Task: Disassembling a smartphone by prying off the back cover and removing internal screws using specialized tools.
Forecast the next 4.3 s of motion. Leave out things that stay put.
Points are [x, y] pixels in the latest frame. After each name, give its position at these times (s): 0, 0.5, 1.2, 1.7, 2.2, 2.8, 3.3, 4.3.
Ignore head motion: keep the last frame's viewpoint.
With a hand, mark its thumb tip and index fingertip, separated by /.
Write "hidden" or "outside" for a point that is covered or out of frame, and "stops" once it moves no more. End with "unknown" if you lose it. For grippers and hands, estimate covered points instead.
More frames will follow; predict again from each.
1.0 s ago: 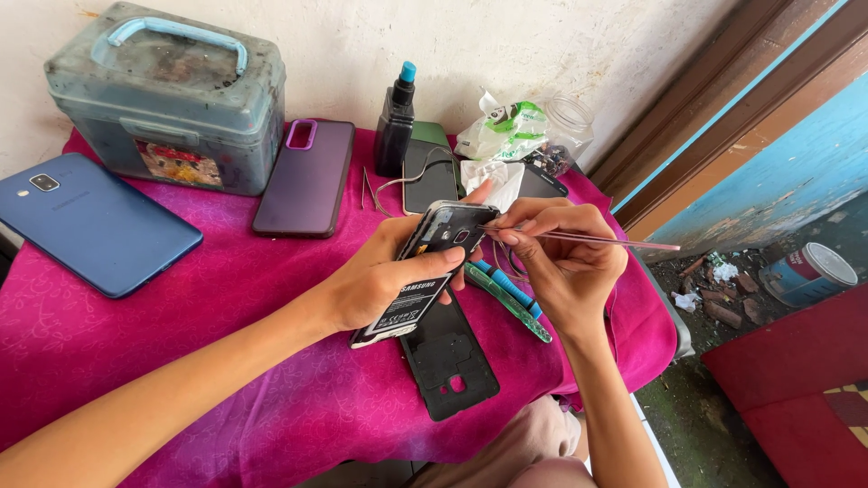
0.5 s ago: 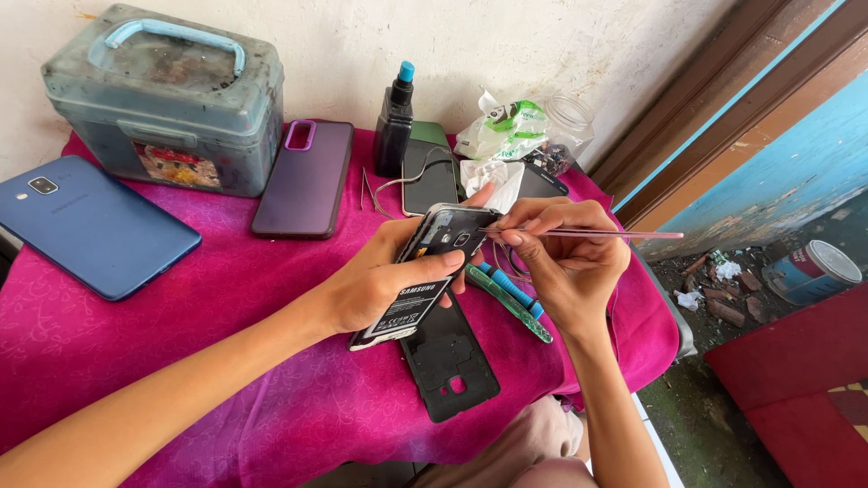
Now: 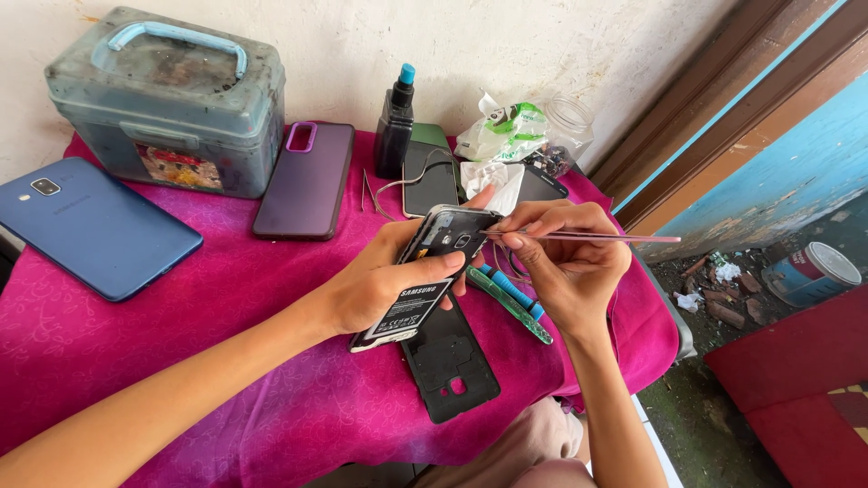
left hand: [463, 262]/[494, 216] [463, 264]/[494, 214] [468, 259]/[493, 244] [464, 255]/[480, 253] [462, 262]/[492, 217] [469, 274]/[497, 217] [470, 277]/[498, 213] [464, 258]/[469, 264]

